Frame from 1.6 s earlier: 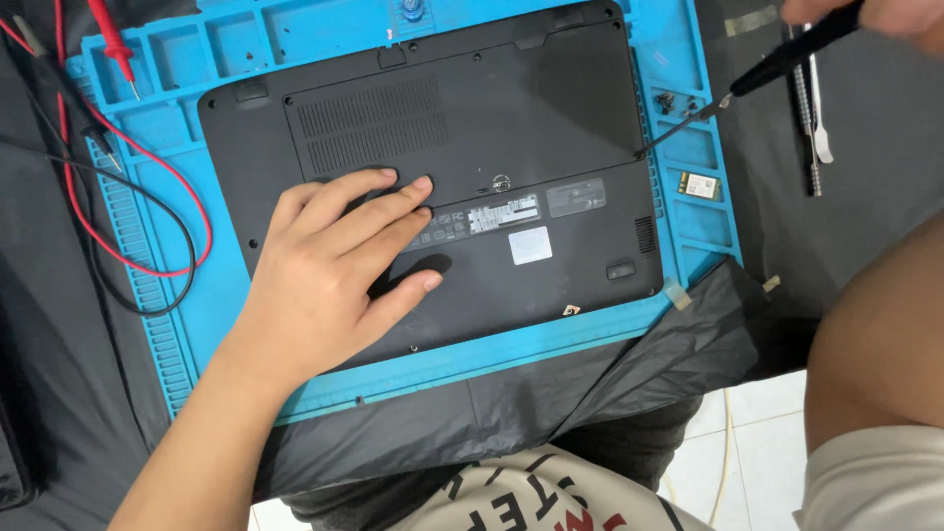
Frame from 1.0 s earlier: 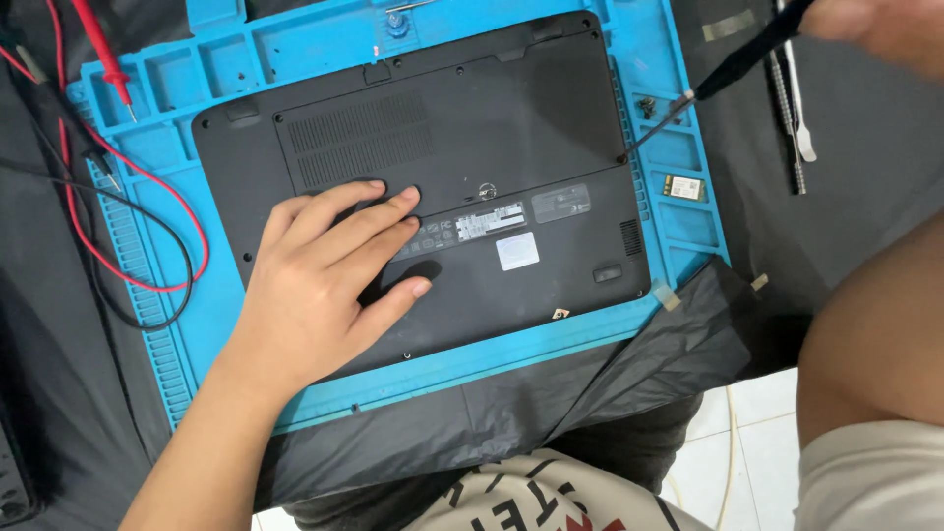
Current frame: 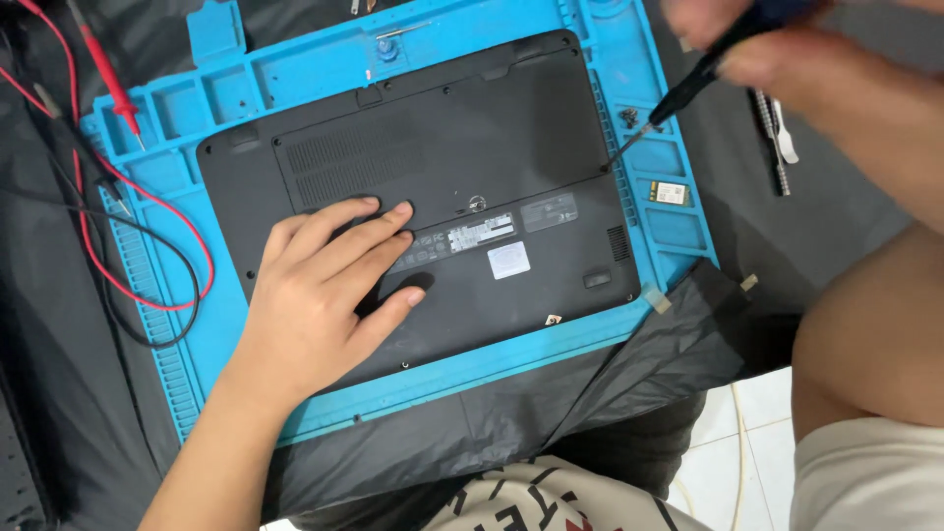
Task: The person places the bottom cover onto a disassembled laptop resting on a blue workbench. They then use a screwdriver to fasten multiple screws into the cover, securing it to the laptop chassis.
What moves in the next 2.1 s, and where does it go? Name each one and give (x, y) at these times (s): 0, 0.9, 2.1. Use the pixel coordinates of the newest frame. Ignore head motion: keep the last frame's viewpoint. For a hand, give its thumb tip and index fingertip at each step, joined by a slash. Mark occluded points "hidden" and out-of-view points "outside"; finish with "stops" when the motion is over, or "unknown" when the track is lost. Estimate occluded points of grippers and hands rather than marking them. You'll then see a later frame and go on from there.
black-handled screwdriver: (684, 91) (664, 77) (650, 109)
right hand: (732, 45)/(705, 30) (680, 64)/(683, 11) (693, 76)/(656, 29)

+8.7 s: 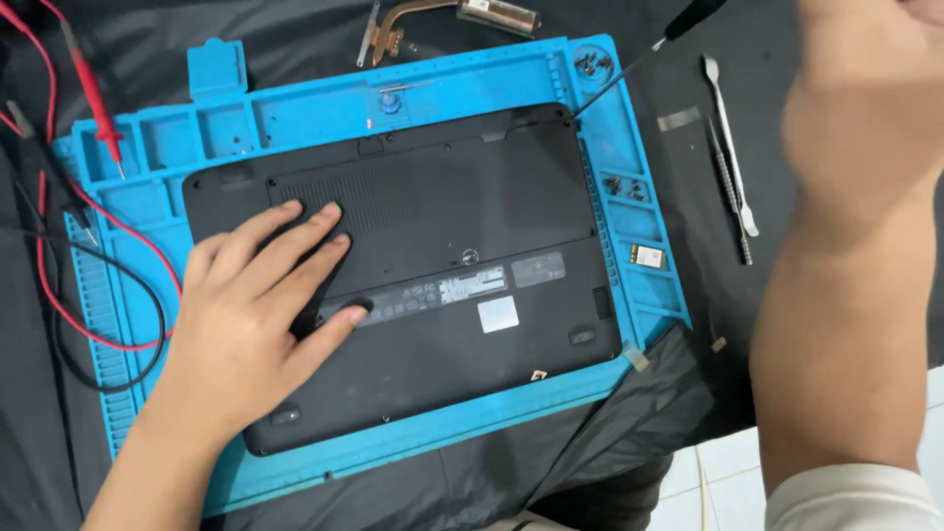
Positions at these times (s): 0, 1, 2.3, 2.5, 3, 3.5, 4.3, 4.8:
black-handled screwdriver: (681, 24) (665, 22) (654, 36) (650, 43) (638, 35) (640, 37) (643, 38) (655, 39)
right hand: (842, 44)/(794, 7) outside (777, 20)/(781, 49) (753, 7)/(764, 14) (725, 29)/(740, 30) (753, 28)/(782, 65) (745, 18)/(732, 29) (757, 31)/(772, 66)

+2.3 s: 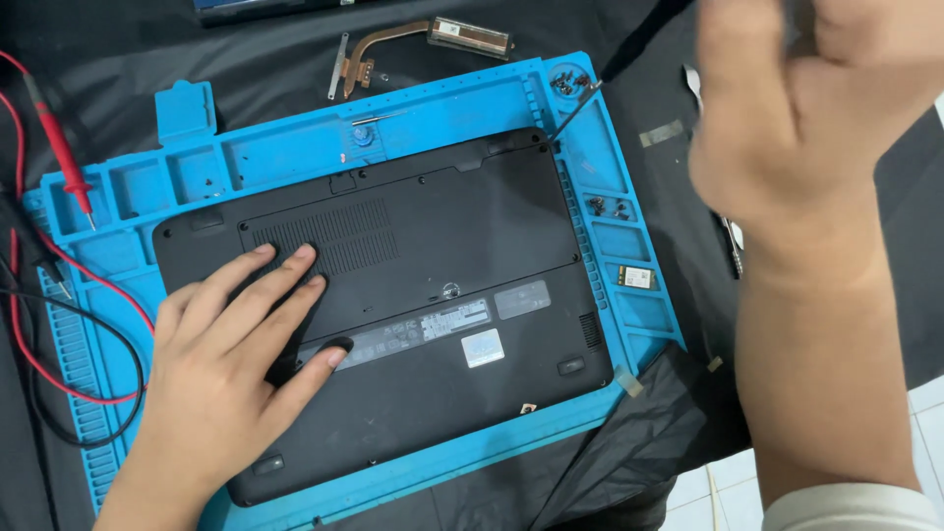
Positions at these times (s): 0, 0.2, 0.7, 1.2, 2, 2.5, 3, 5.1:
left hand: (334, 356)/(314, 284) (335, 355)/(315, 284) (334, 356)/(313, 285) (335, 356)/(314, 281) (334, 352)/(316, 278) (335, 351)/(315, 278) (330, 355)/(308, 283) (298, 365)/(291, 365)
right hand: (746, 35)/(752, 62) (721, 25)/(732, 31) (694, 49)/(709, 48) (724, 41)/(755, 77) (713, 37)/(701, 48) (728, 45)/(745, 78) (696, 59)/(722, 74) unknown

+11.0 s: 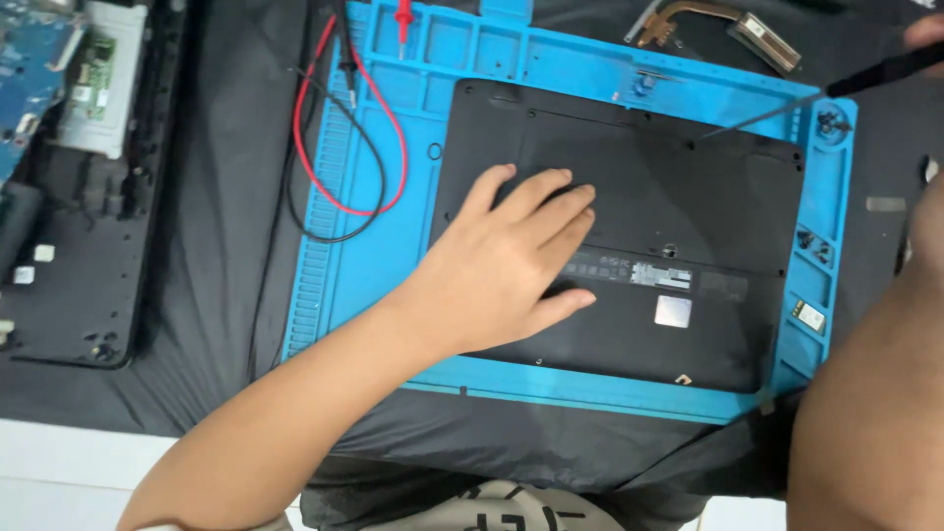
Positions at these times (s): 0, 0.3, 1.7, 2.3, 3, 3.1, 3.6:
black-handled screwdriver: hidden (861, 83) (845, 84) (841, 82) (828, 83) stops

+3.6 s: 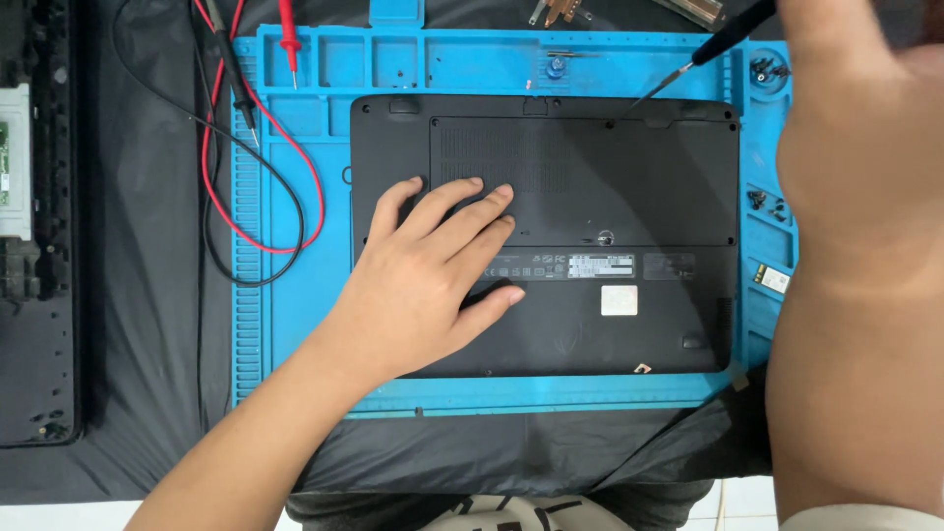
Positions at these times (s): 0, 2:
black-handled screwdriver: (718, 43) (707, 58)
right hand: (859, 64)/outside (850, 77)/(895, 9)

